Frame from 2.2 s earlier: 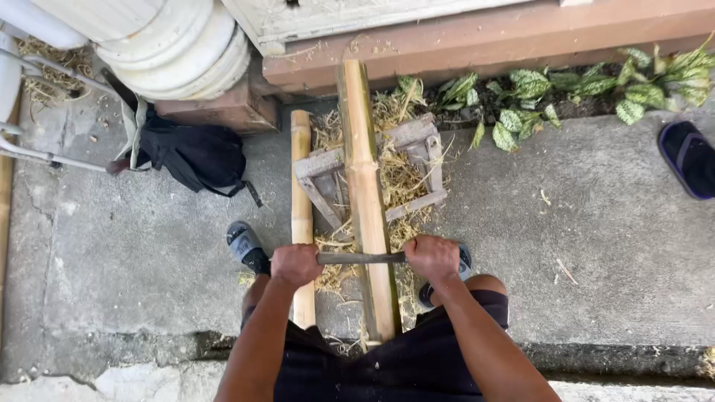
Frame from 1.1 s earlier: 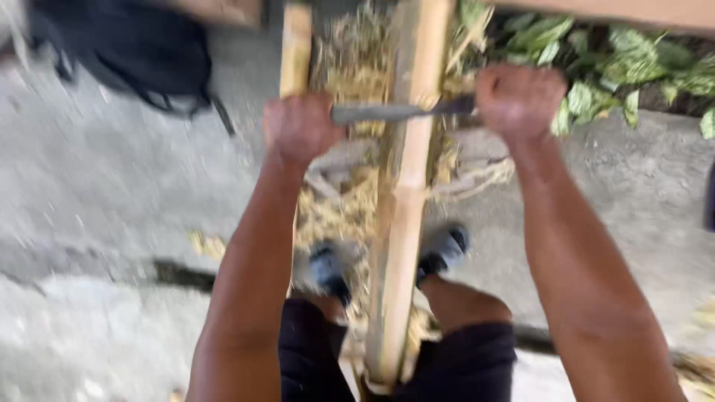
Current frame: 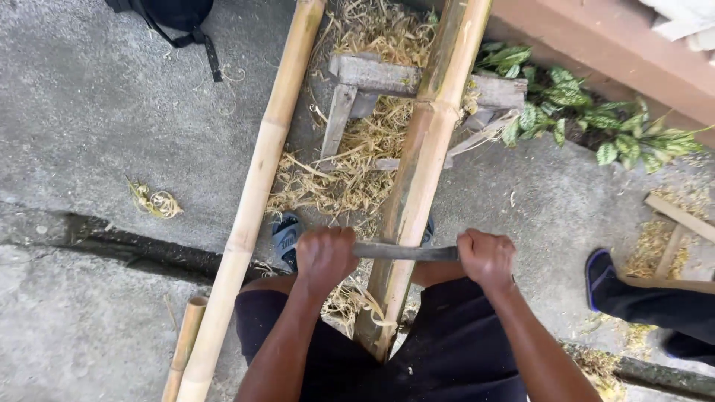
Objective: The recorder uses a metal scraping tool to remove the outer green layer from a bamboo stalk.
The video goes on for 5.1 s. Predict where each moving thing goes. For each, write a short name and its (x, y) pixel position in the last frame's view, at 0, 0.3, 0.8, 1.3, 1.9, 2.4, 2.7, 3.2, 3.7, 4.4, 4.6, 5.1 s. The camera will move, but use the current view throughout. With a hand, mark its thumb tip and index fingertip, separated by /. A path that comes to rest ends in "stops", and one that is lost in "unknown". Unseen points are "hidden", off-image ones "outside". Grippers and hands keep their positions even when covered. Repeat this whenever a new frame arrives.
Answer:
metal scraping blade: (407, 252) (400, 252) (403, 210) (385, 275) (409, 173) (391, 262) (395, 233) (421, 116) (398, 222) (393, 201) (399, 154) (389, 193)
left hand: (343, 241)/(341, 245) (340, 240)/(340, 243) (338, 206)/(337, 204) (324, 271)/(320, 271) (351, 180)/(345, 180) (337, 263)/(330, 266) (338, 224)/(333, 232) (364, 124)/(357, 122) (340, 228)/(339, 226) (340, 192)/(329, 204) (347, 148)/(337, 157) (338, 186)/(327, 196)
right hand: (465, 228)/(465, 240) (459, 243)/(461, 248) (474, 197)/(477, 203) (445, 257)/(450, 260) (465, 156)/(477, 172) (450, 238)/(454, 249) (457, 208)/(461, 229) (487, 86)/(494, 112) (456, 198)/(458, 208) (456, 184)/(462, 196) (462, 133)/(468, 158) (450, 169)/(457, 189)

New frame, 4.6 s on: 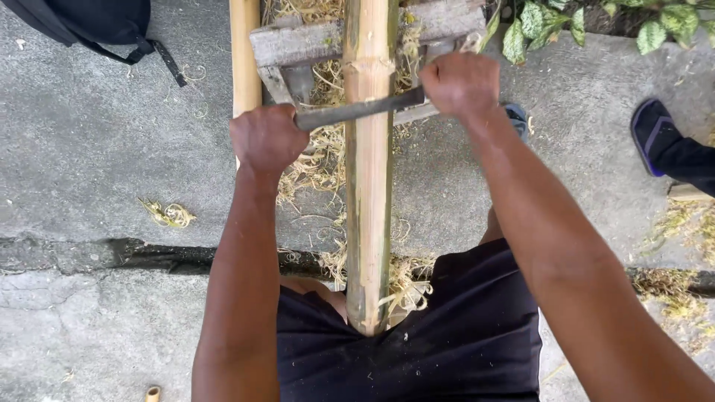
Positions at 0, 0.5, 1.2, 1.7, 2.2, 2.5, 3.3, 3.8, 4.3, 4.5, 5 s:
metal scraping blade: (360, 109) (358, 156) (363, 220) (364, 236) (364, 123) (360, 151) (376, 253) (374, 162) (377, 157) stops
left hand: (297, 118)/(291, 130) (299, 163)/(292, 175) (301, 230)/(297, 236) (304, 242)/(300, 246) (307, 132)/(297, 140) (303, 165)/(296, 165) (319, 261)/(317, 265) (310, 176)/(306, 177) (310, 170)/(306, 176) (313, 174)/(309, 176) (308, 172)/(307, 169)
right hand: (430, 66)/(446, 94) (423, 113)/(439, 134) (423, 183)/(427, 192) (426, 199)/(438, 213) (435, 79)/(446, 104) (424, 108)/(439, 131) (438, 224)/(443, 230) (442, 125)/(449, 133) (446, 119)/(452, 130) stops

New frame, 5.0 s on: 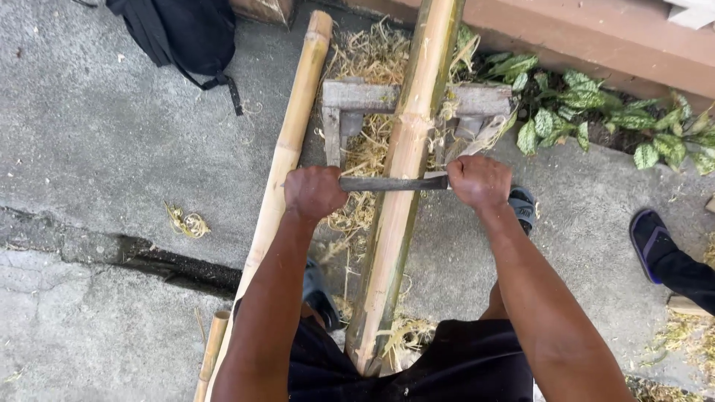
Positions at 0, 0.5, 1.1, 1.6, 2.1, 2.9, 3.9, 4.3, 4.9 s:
metal scraping blade: (393, 184) (387, 203) (410, 117) (387, 248) (395, 183) (419, 132) (420, 166) (406, 175) (405, 159)
left hand: (333, 188)/(333, 187) (335, 209)/(328, 205) (348, 123)/(347, 118) (336, 249)/(325, 254) (341, 186)/(330, 193) (356, 136)/(356, 136) (361, 184)/(361, 190) (360, 193)/(358, 203) (358, 186)/(358, 192)
right hand: (457, 162)/(458, 175) (448, 175)/(454, 193) (472, 90)/(481, 106) (443, 223)/(455, 237) (455, 162)/(461, 173) (485, 104)/(489, 121) (481, 113)/(497, 132) (448, 120)/(473, 130) (454, 99)/(476, 114)

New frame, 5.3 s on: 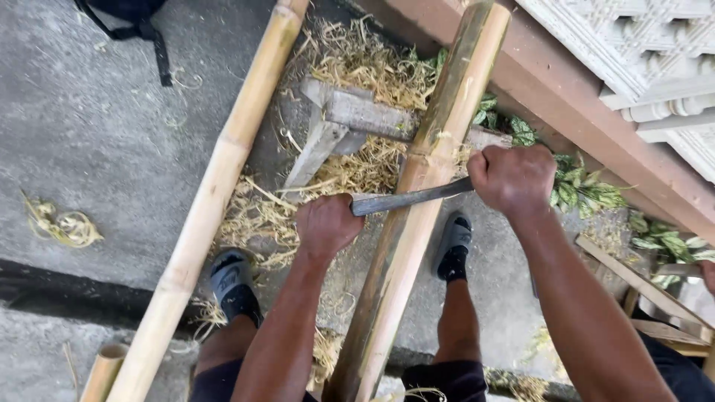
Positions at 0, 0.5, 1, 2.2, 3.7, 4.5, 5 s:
metal scraping blade: (411, 198) (410, 185) (409, 209) (408, 200) (420, 181) (424, 183) (431, 157)
left hand: (353, 208)/(349, 212) (350, 201)/(346, 208) (350, 216)/(345, 214) (356, 202)/(348, 204) (359, 202)/(355, 213) (366, 205)/(360, 215) (376, 191)/(371, 203)
right hand: (481, 149)/(492, 174) (479, 140)/(492, 158) (481, 170)/(490, 192) (485, 157)/(489, 168) (488, 120)/(499, 138) (490, 123)/(496, 142) (489, 85)/(500, 99)

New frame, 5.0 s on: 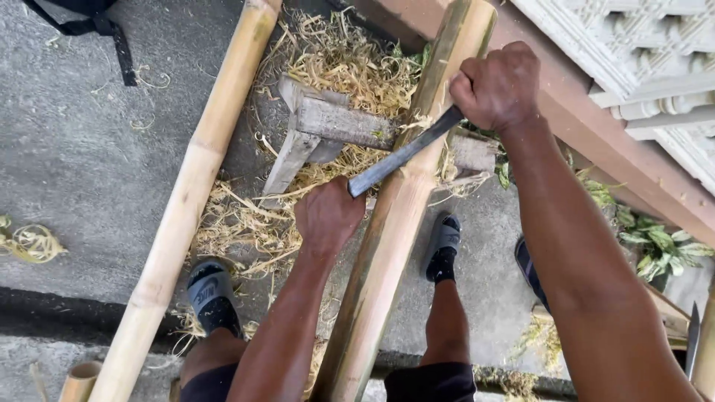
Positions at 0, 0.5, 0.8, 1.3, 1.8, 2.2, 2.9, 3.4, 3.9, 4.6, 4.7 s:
metal scraping blade: (406, 152) (401, 207) (414, 160) (418, 181) (413, 203) (410, 190) (404, 184) (394, 173) (408, 148) (418, 136) (409, 145)
left hand: (350, 188)/(346, 201) (341, 211)/(330, 229) (348, 195)/(345, 207) (353, 195)/(348, 214) (340, 208)/(339, 218) (341, 202)/(339, 207) (334, 191)/(329, 201) (328, 188)/(324, 194) (341, 176)/(338, 187) (355, 175)/(346, 190) (350, 176)/(343, 191)
right hand: (464, 77)/(475, 92) (475, 154)/(479, 172) (478, 93)/(483, 113) (495, 122)/(497, 135) (490, 160)/(493, 186) (486, 143)/(488, 161) (479, 137)/(480, 160) (472, 128)/(472, 142) (481, 90)/(489, 109) (491, 68)/(487, 70) (479, 73)/(479, 87)

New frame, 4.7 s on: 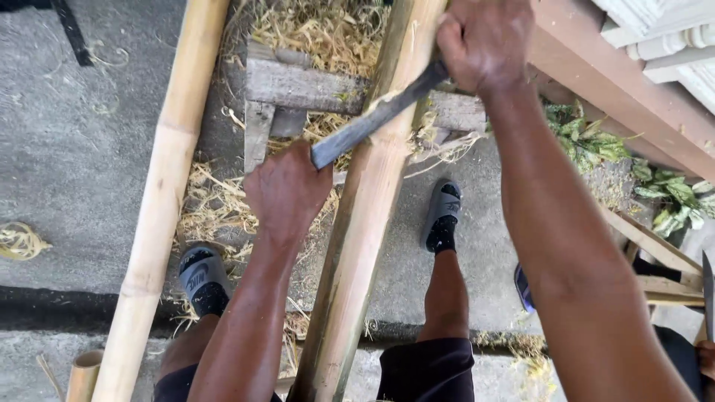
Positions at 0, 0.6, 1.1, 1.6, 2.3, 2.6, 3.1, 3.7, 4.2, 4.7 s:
metal scraping blade: (380, 115) (396, 121) (372, 187) (379, 138) (356, 123) (353, 234) (392, 37) (379, 74) (398, 49) (404, 3)
left hand: (316, 155)/(310, 172) (317, 150)/(313, 168) (302, 183)/(291, 203) (306, 161)/(295, 173) (282, 143)/(279, 147) (284, 226)/(266, 242) (320, 28)/(288, 32) (311, 60)/(277, 67) (318, 40)/(297, 45) outside
right hand: (457, 24)/(460, 40) (475, 47)/(482, 76) (444, 142)/(451, 160) (443, 73)/(458, 107) (433, 58)/(438, 87) (432, 183)/(433, 206) (482, 26)/(480, 37) (463, 47)/(466, 72) (497, 30)/(492, 64) unknown

